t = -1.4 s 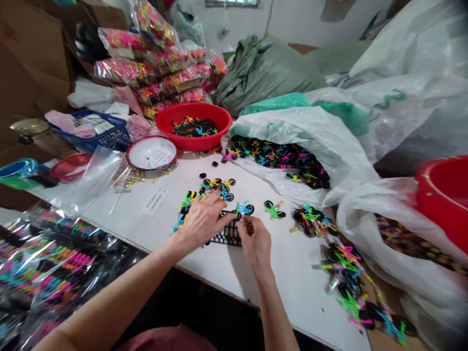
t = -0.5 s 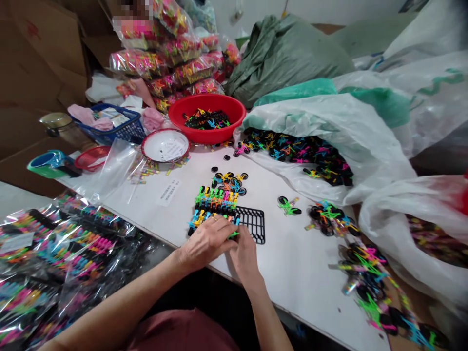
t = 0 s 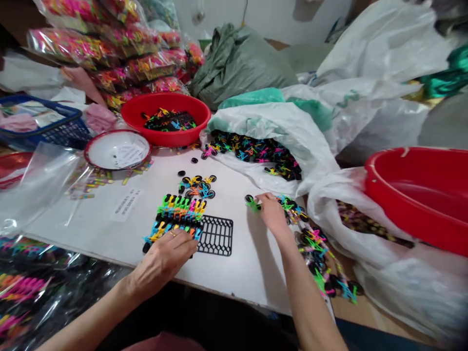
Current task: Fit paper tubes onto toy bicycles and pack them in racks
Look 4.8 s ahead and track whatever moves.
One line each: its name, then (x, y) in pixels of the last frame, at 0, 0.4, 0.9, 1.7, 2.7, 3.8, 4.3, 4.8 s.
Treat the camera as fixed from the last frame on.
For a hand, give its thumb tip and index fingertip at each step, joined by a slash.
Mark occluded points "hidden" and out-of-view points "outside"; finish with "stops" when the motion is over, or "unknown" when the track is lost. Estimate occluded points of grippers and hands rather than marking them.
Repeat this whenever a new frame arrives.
green toy bicycle: (253, 203) (235, 208) (210, 218) (201, 212) stops
green and orange toy bicycle: hidden hidden (283, 208) (281, 202) (201, 245) (196, 247) stops
left hand: (194, 251)/(201, 247) (205, 217)/(209, 221) (211, 223)/(213, 216) (205, 219)/(205, 220) (194, 253)/(201, 247) (178, 220)/(174, 210) (180, 220)/(178, 217) (170, 218)/(170, 215)
right hand: (260, 208)/(250, 204) (233, 217)/(230, 217) (210, 224)/(205, 221) (276, 213)/(277, 211) (203, 249)/(196, 247) (290, 203)/(291, 205) (294, 211)/(294, 210) (287, 203)/(285, 201)

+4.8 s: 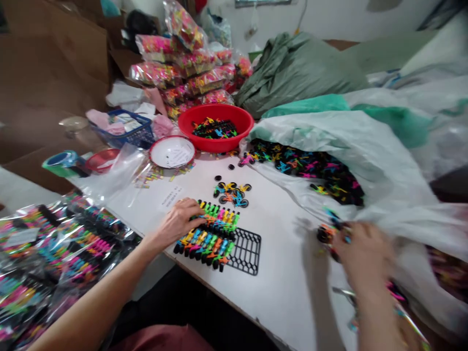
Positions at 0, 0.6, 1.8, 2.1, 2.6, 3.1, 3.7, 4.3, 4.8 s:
blue toy bicycle: (336, 224) (266, 224) (240, 222) (240, 217) stops
orange and green toy bicycle: hidden (336, 242) (336, 242) (336, 236) (281, 241) (258, 244) (241, 253) (236, 251) (246, 261)
left hand: (205, 219)/(205, 216) (240, 230)/(239, 232) (246, 233)/(245, 233) (245, 237)/(245, 236) (244, 227)/(241, 225) (257, 256)/(246, 255) (234, 264)/(238, 256) (234, 260)/(232, 263) (223, 265)/(241, 260)
right hand: (339, 232)/(336, 228) (274, 236)/(271, 235) (238, 236)/(235, 233) (339, 241)/(338, 241) (266, 245)/(267, 249) (254, 255)/(253, 252) (237, 259)/(231, 252) (234, 256)/(229, 251) (318, 250)/(319, 254)

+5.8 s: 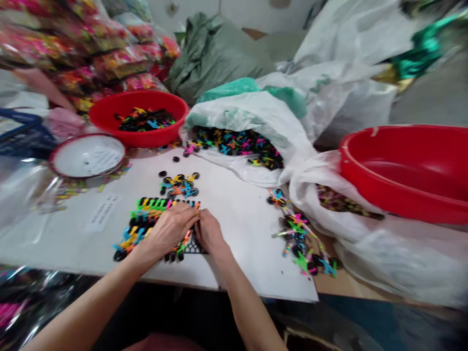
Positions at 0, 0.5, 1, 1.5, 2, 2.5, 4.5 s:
blue and yellow toy bicycle: (277, 197) (281, 196) (213, 230) (190, 249) (187, 242) stops
orange toy bicycle: hidden hidden (272, 201) (272, 201) (273, 197) (250, 208) (189, 206)
left hand: (200, 217)/(201, 218) (201, 221)/(200, 220) (191, 216)/(194, 213) (192, 258)/(195, 246) (186, 255)/(193, 248) (190, 223)/(197, 224) (196, 224)/(197, 222)
right hand: (196, 222)/(193, 219) (292, 198)/(288, 198) (210, 232)/(211, 233) (196, 253)/(193, 253) (269, 202)/(265, 198) (261, 201)/(256, 197) (280, 210)/(277, 209)

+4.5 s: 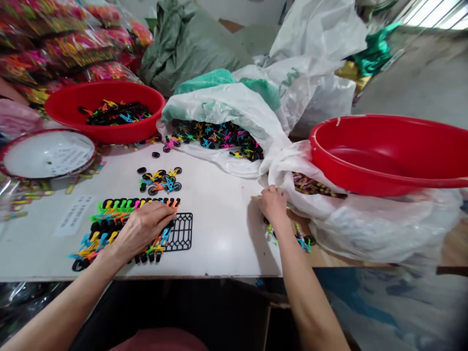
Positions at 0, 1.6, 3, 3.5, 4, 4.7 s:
pink and yellow toy bicycle: hidden (182, 228) (157, 234) (149, 242) stops
yellow and blue toy bicycle: hidden (213, 191) (221, 189) (205, 222) (191, 233) (185, 213)
left hand: (176, 219)/(178, 217) (160, 210)/(164, 206) (165, 248)/(166, 246) (158, 244)/(159, 240) (141, 237)/(147, 231) (161, 213)/(168, 206)
right hand: (259, 199)/(256, 199) (177, 229)/(178, 231) (221, 197)/(225, 202) (190, 231)/(197, 232) (181, 236)/(182, 236) (180, 216)/(181, 215)

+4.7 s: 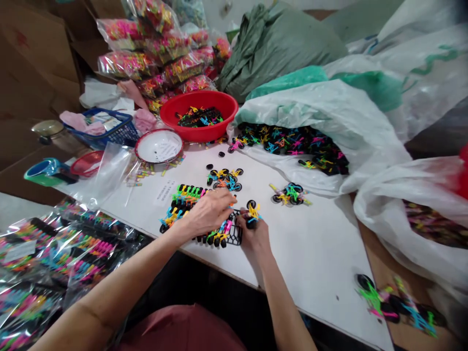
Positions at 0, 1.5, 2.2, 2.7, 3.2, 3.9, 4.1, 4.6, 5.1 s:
yellow and blue toy bicycle: (251, 214) (228, 201) stops
yellow and green toy bicycle: (285, 196) (275, 214) (320, 193) (261, 222) (231, 236) (224, 234) (220, 234) (217, 237) (217, 238)
left hand: (231, 207)/(237, 203) (242, 213)/(242, 213) (232, 212)/(234, 212) (232, 210)/(232, 209) (222, 242)/(226, 236) (222, 247)/(223, 232) (216, 248)/(223, 232) (215, 249)/(218, 229) (213, 238)/(223, 231)
right hand: (242, 214)/(241, 213) (276, 228)/(275, 227) (314, 207)/(314, 204) (267, 231)/(269, 233) (227, 237)/(224, 236) (227, 240)/(222, 235) (223, 236)/(219, 234) (221, 235)/(219, 235) (223, 243)/(226, 235)

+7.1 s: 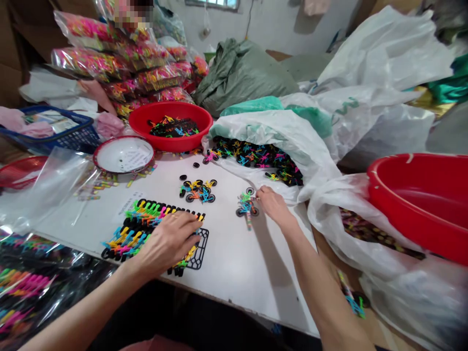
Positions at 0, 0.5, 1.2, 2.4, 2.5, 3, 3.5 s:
black plastic rack: (162, 241) (162, 241) (162, 241) (154, 233) (157, 231) (161, 238) (155, 236)
green toy bicycle: (247, 197) (247, 208) (201, 222) (197, 211) stops
blue and orange toy bicycle: (247, 209) (236, 215) (232, 216) (209, 239) (201, 240) (199, 246) (191, 245)
left hand: (197, 240)/(202, 231) (199, 233)/(206, 235) (203, 230)/(205, 230) (191, 251)/(199, 244) (193, 255)/(199, 243) (179, 261)/(204, 260) (191, 260)/(195, 255)
right hand: (259, 199)/(256, 199) (235, 224)/(234, 219) (202, 234)/(199, 234) (196, 245)/(197, 245) (195, 247)/(196, 246) (236, 261)/(234, 250) (309, 250)/(302, 246)

